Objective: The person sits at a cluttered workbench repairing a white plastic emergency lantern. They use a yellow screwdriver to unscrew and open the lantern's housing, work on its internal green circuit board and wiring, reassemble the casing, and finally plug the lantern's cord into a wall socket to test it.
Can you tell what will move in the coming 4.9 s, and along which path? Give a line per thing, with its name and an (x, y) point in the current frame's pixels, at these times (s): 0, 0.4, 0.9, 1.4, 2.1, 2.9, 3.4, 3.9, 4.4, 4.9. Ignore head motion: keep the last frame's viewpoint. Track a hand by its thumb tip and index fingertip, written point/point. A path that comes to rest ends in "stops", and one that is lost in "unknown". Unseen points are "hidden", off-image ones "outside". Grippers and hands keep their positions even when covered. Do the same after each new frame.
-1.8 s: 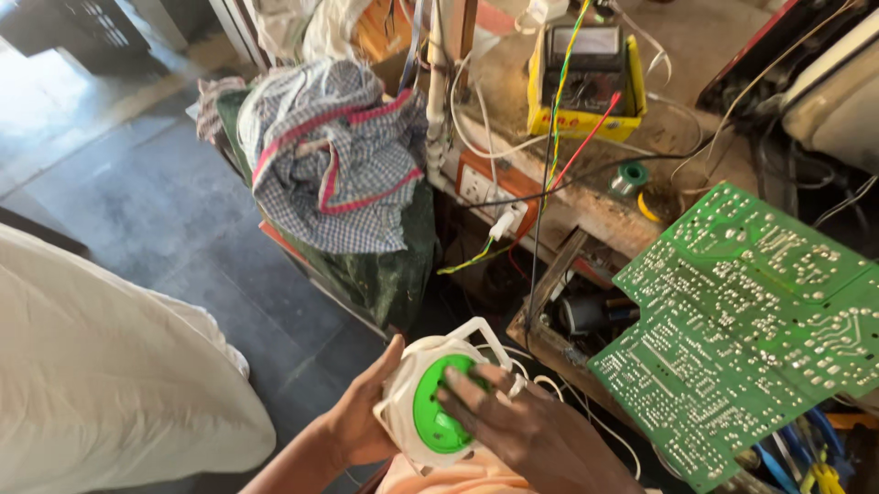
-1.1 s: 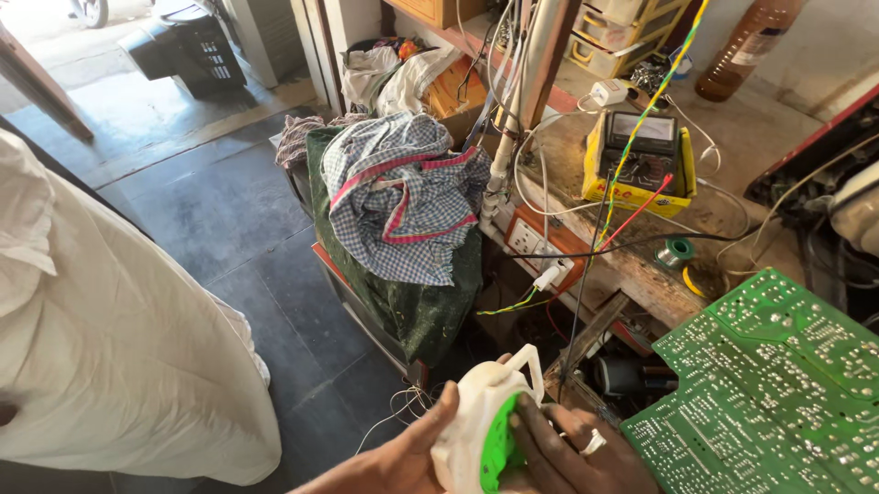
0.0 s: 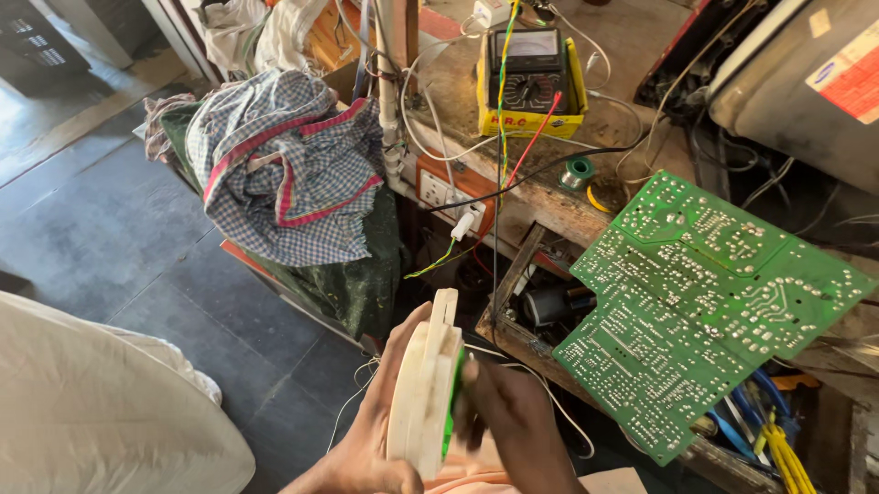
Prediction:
white and green extension cord reel: (426, 395) (418, 400) (405, 396) (444, 414) (460, 412) (457, 415) (463, 421) (457, 419) (439, 403) (443, 414)
left hand: (408, 488)/(426, 306) (421, 423)/(425, 316) (414, 360)/(419, 315) (450, 435)/(430, 339) (448, 449)/(444, 345) (467, 466)/(460, 332) outside/(458, 332) outside/(455, 330) outside/(440, 317) outside/(447, 325)
right hand: (464, 393)/(470, 370) (464, 423)/(467, 400) (450, 459)/(437, 432) (462, 416)/(458, 416) (477, 407)/(466, 421) (466, 445)/(482, 403) (492, 426)/(484, 407) (492, 408)/(488, 422) (462, 437)/(483, 406) (468, 450)/(484, 410)

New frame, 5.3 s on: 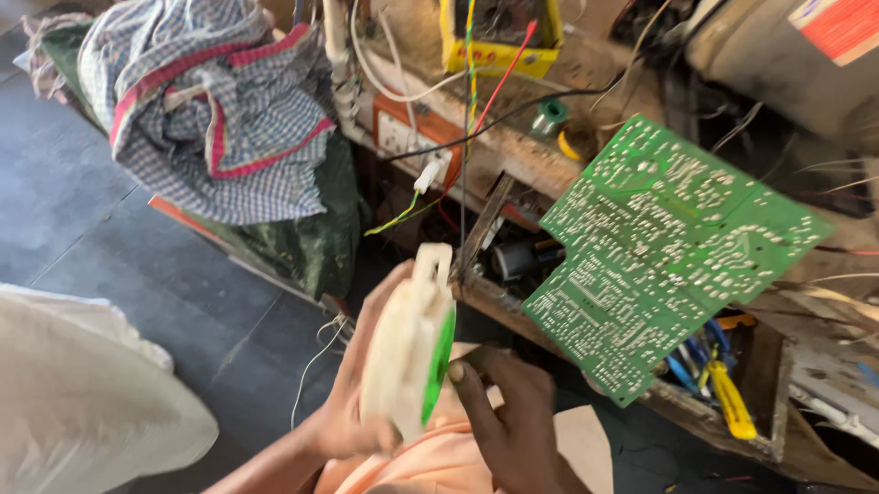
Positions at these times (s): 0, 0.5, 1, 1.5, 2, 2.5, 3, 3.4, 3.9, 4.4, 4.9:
white and green extension cord reel: (408, 350) (402, 354) (429, 368) (426, 358) (423, 366) (399, 356) (426, 375) (389, 349) (416, 362) (409, 368) (400, 367)
left hand: (397, 448)/(407, 273) (351, 391)/(419, 284) (417, 465)/(425, 279) (411, 455)/(410, 270) outside/(403, 293) (382, 457)/(394, 271) (438, 481)/(427, 295) (362, 416)/(400, 266) (425, 462)/(410, 278) (419, 475)/(407, 280) (396, 462)/(391, 283)
right hand: (453, 367)/(450, 381) (442, 383)/(444, 350) (465, 358)/(459, 377) (451, 366)/(460, 350) (469, 366)/(450, 360) (422, 387)/(439, 343) (455, 351)/(442, 387) (420, 389)/(438, 338) (433, 362)/(435, 347) (441, 366)/(442, 368) (423, 406)/(439, 357)

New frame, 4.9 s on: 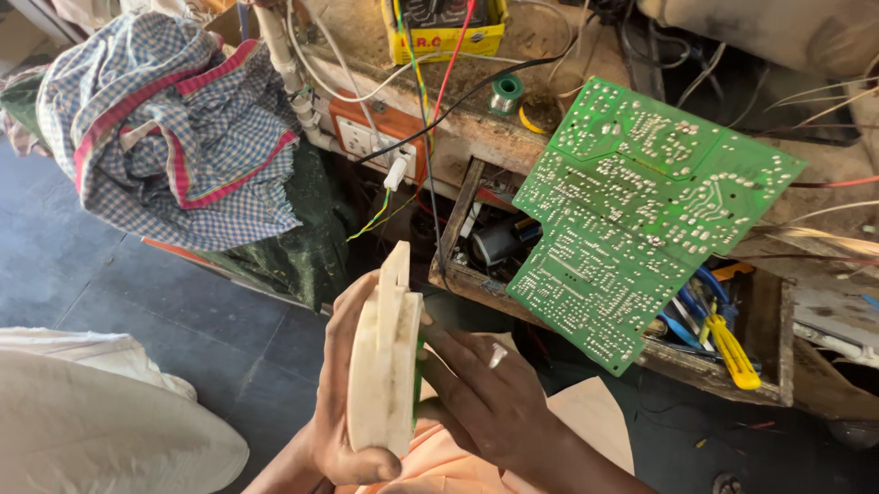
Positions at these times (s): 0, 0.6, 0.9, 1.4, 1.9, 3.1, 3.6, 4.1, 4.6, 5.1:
white and green extension cord reel: (386, 365) (402, 378) (417, 395) (389, 358) (391, 354) (409, 358) (374, 359) (367, 359) (396, 372) (369, 367)
left hand: (387, 460)/(370, 283) (416, 473)/(381, 302) (430, 482)/(400, 323) (357, 413)/(385, 290) (385, 456)/(376, 273) (417, 460)/(377, 281) (368, 452)/(365, 276) (371, 404)/(371, 274) (412, 466)/(372, 295) (381, 406)/(369, 281)
right hand: (416, 399)/(423, 350) (435, 382)/(444, 393) (450, 367)/(443, 413) (409, 396)/(440, 348) (433, 356)/(428, 364) (427, 352)/(431, 348) (404, 389)/(422, 347) (407, 391)/(423, 347) (417, 365)/(421, 385) (415, 400)/(416, 353)

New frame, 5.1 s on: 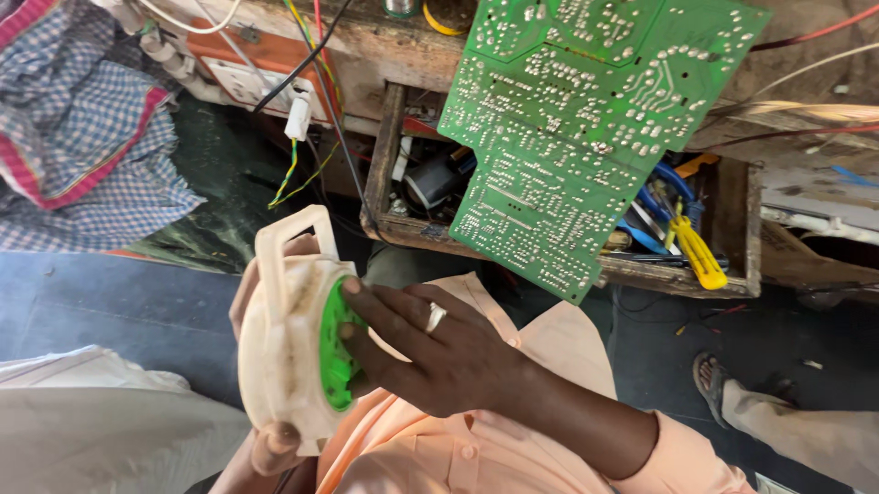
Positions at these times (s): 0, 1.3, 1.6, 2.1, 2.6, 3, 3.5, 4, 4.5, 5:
white and green extension cord reel: (298, 346) (319, 339) (346, 335) (302, 327) (198, 319) (252, 315) (280, 312) (267, 320) (269, 310) (239, 318)
left hand: (301, 392)/(288, 247) (315, 419)/(281, 242) (341, 423)/(294, 255) (320, 428)/(246, 241) (141, 438)/(170, 196) (191, 427)/(202, 230) (239, 405)/(221, 233) (225, 392)/(253, 237) (210, 410)/(203, 216) (173, 404)/(202, 217)
right hand: (364, 366)/(349, 319) (356, 369)/(391, 339) (372, 320)/(382, 324) (347, 346)/(362, 299) (265, 357)/(266, 289) (289, 308)/(316, 279) (335, 294)/(361, 304) (330, 356)/(315, 301) (316, 300)/(338, 289) (300, 363)/(294, 293)

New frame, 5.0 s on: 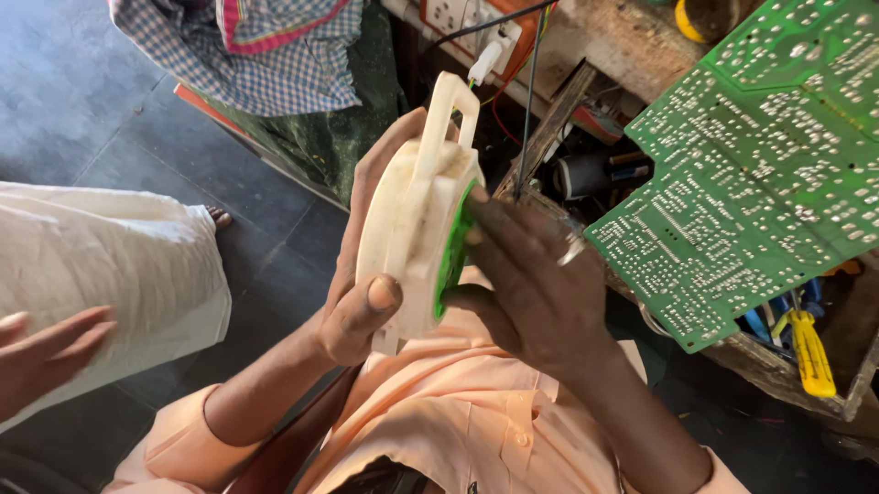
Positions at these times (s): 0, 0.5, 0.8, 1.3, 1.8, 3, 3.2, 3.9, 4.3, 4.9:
white and green extension cord reel: (418, 233) (438, 272) (383, 258) (322, 239) (354, 279) (438, 276) (427, 276) (466, 288) (455, 299) (427, 290)
left hand: (388, 289)/(407, 125) (412, 345)/(429, 176) (348, 284)/(380, 143) (261, 196)/(292, 118) (268, 215)/(354, 195) (432, 358)/(414, 161) (422, 340)/(418, 166) (478, 378)/(474, 208) (449, 399)/(465, 228) (395, 414)/(433, 170)
right hand: (437, 297)/(471, 232) (483, 254)/(475, 269) (458, 286)/(482, 236) (421, 284)/(444, 153) (412, 285)/(412, 191) (480, 291)/(479, 281) (454, 320)/(473, 261) (488, 273)/(472, 298) (494, 251)/(469, 286) (454, 322)/(496, 266)

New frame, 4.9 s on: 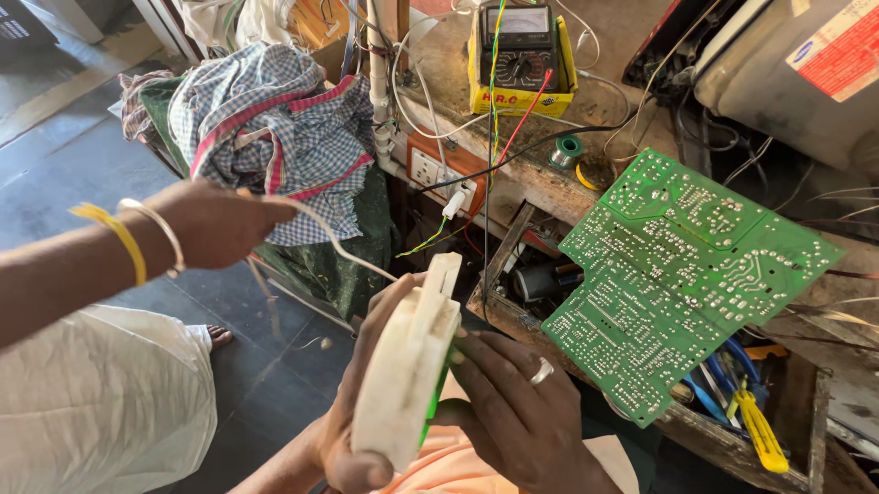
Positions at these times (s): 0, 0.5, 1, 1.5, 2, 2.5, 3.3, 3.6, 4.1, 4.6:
white and green extension cord reel: (407, 373) (451, 381) (419, 350) (429, 356) (415, 346) (420, 346) (429, 351) (416, 346) (416, 348) (433, 354)
left hand: (379, 460)/(411, 284) (440, 475)/(446, 294) (386, 365)/(431, 282) (400, 373)/(431, 283) (382, 374)/(418, 266) (397, 376)/(427, 267) (419, 401)/(426, 274) (389, 377)/(412, 265) (397, 382)/(412, 268) (426, 414)/(428, 278)
right hand: (431, 406)/(460, 353) (486, 361)/(469, 392) (434, 395)/(458, 347) (442, 385)/(469, 355) (439, 394)/(455, 348) (461, 364)/(470, 346) (469, 353)/(468, 367) (429, 388)/(455, 336) (456, 343)/(450, 366) (465, 349)/(461, 361)

